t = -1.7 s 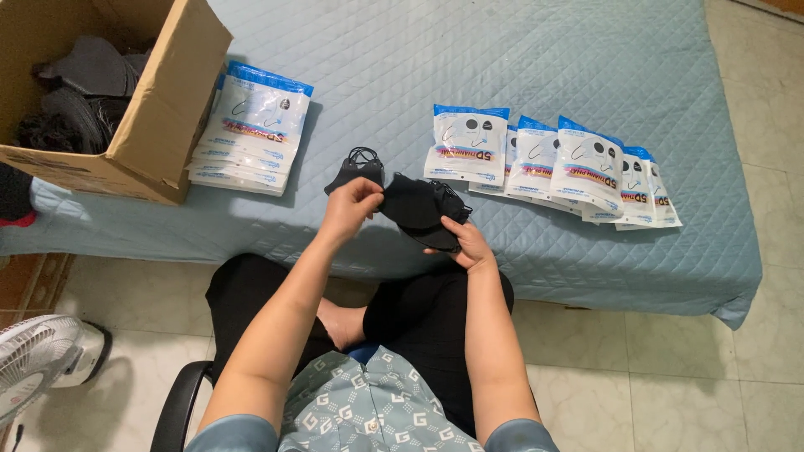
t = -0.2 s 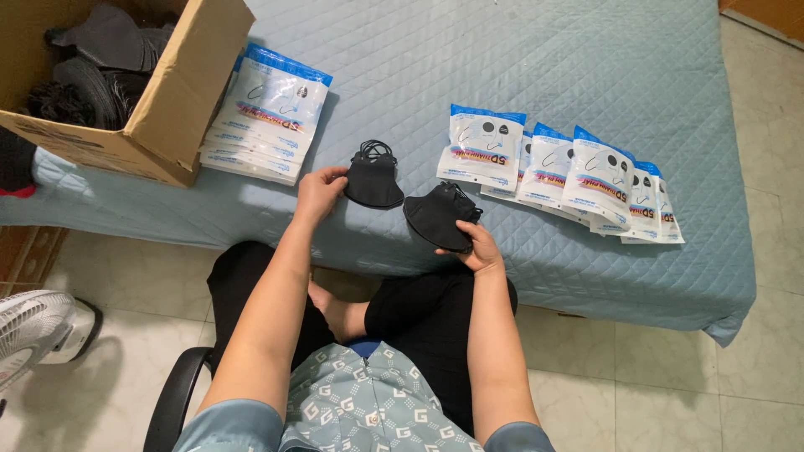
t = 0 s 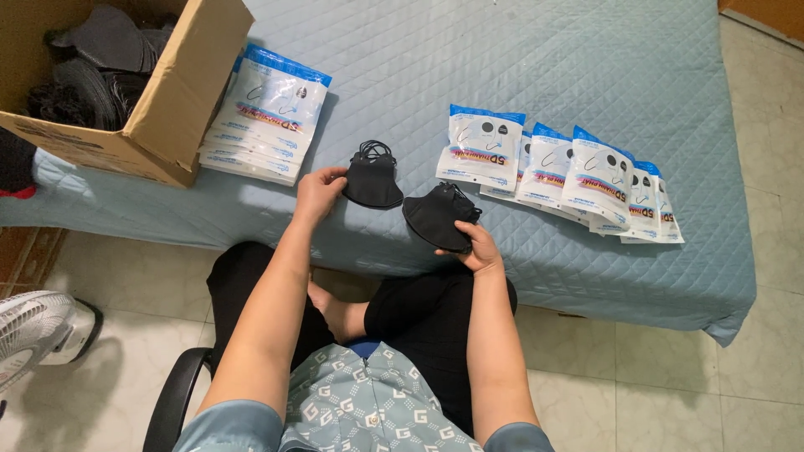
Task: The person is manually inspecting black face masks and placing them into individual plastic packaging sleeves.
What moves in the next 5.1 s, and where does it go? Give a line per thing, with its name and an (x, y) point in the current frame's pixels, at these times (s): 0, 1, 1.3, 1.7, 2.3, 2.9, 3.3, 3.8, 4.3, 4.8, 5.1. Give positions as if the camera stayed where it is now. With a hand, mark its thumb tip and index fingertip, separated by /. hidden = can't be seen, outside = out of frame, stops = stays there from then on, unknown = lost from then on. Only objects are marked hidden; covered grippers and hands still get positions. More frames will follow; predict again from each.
black face mask: hidden hidden (436, 212) (391, 158) (372, 176) (371, 178) (368, 177) (368, 177) (368, 177) hidden hidden
black face mask: hidden hidden hidden hidden hidden hidden hidden hidden (435, 211) (406, 175) (374, 169)
left hand: (345, 181)/(345, 172) (406, 213)/(403, 196) (404, 210)/(406, 206) (358, 169)/(360, 162) (340, 182)/(342, 171) (340, 181)/(344, 172) (337, 179)/(335, 169) (406, 208)/(402, 194) (405, 209)/(406, 207) (371, 175)/(371, 168) (342, 179)/(343, 173)

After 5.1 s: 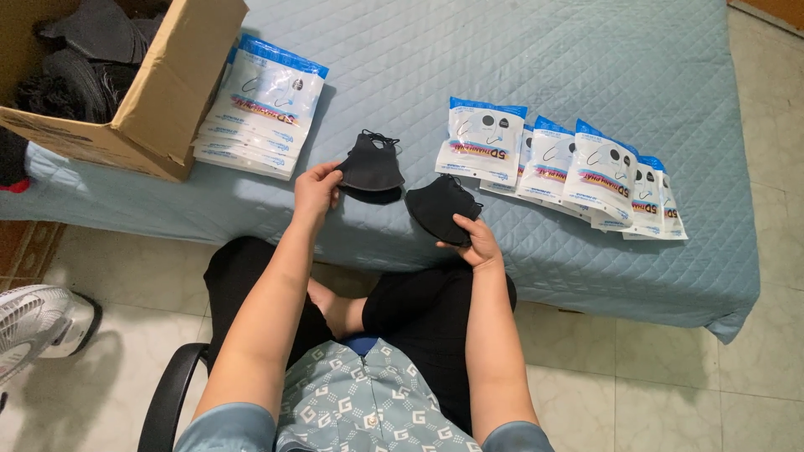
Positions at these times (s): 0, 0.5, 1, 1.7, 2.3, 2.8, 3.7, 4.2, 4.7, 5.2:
black face mask: hidden hidden hidden hidden hidden (413, 186) (369, 173) (370, 173) (364, 169) (364, 169)
left hand: (340, 175)/(341, 168) (338, 177)/(339, 166) (338, 180)/(340, 169) (363, 185)/(367, 176) (408, 209)/(408, 198) (382, 183)/(382, 173) (338, 179)/(339, 166) (338, 180)/(339, 168) (379, 190)/(379, 178) (409, 209)/(407, 198)

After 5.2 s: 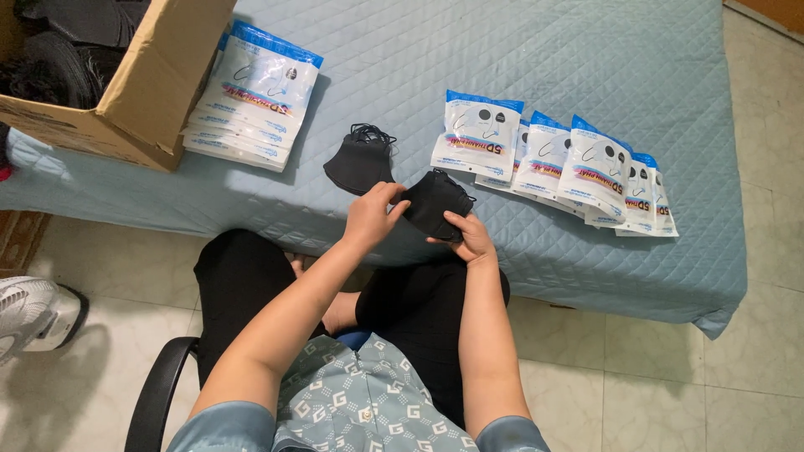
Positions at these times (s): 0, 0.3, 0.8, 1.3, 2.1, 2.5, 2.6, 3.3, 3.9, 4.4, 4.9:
black face mask: hidden (427, 201) (381, 147) (365, 164) (366, 165) (365, 165) (365, 165) (359, 161) (359, 161) hidden hidden
black face mask: hidden hidden hidden hidden hidden hidden hidden hidden (430, 202) (377, 148) (366, 160)
left hand: (405, 203)/(403, 192) (395, 196)/(398, 188) (349, 154)/(348, 145) (335, 166)/(335, 156) (333, 170)/(333, 158) (334, 169)/(333, 158) (334, 168)/(332, 157) (389, 195)/(387, 180) (397, 200)/(398, 194) (344, 156)/(347, 147) (333, 169)/(335, 155)

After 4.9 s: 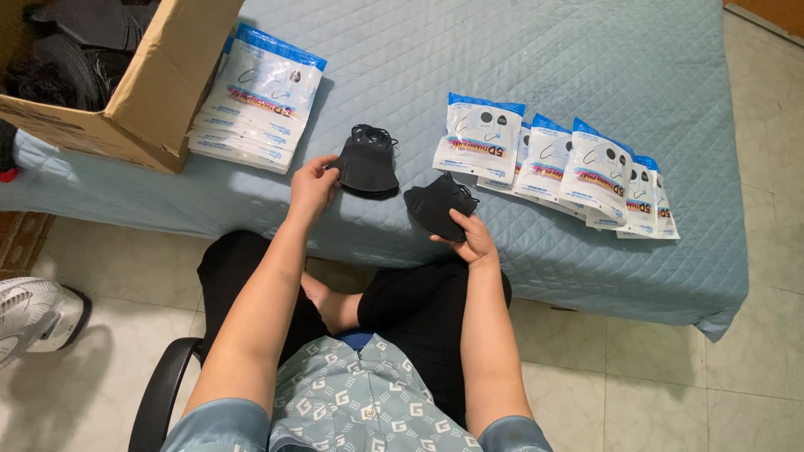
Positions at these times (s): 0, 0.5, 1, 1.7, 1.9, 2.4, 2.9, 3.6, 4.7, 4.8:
black face mask: hidden hidden hidden hidden hidden hidden hidden (386, 144) (367, 164) (368, 165)
left hand: (336, 172)/(337, 158) (354, 301)/(351, 293) (325, 283)/(319, 286) (382, 270)/(374, 277) (389, 226)/(394, 219) (412, 211)/(405, 186) (406, 208)/(411, 190) (351, 155)/(353, 146) (333, 168)/(336, 160) (333, 169)/(336, 159)

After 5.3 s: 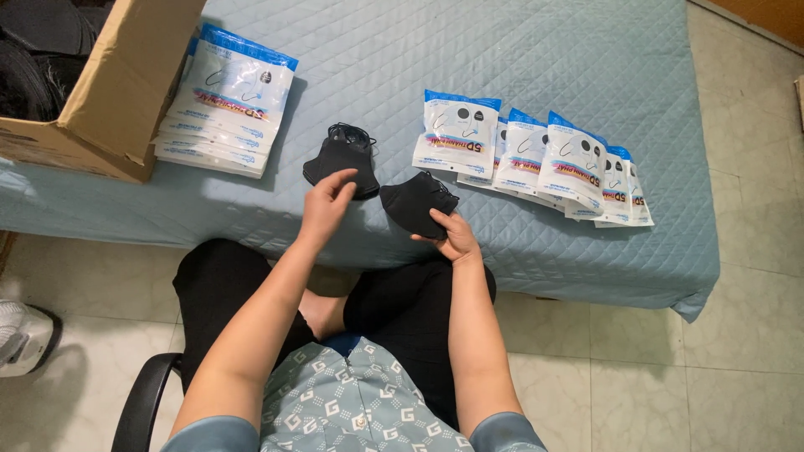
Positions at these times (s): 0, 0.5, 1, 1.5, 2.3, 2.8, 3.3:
black face mask: hidden hidden (406, 198) (343, 157) (344, 165) stops
left hand: (353, 186)/(356, 172) (391, 208)/(386, 186) (372, 191)/(375, 184) (311, 165)/(311, 158) (309, 171)/(305, 157) (396, 207)/(387, 190) (398, 211)/(393, 186)
right hand: (431, 211)/(425, 200) (428, 212)/(422, 201) (428, 213)/(424, 198) (430, 211)/(423, 197) (432, 211)/(422, 201) (444, 196)/(421, 198) (443, 198)/(419, 198)

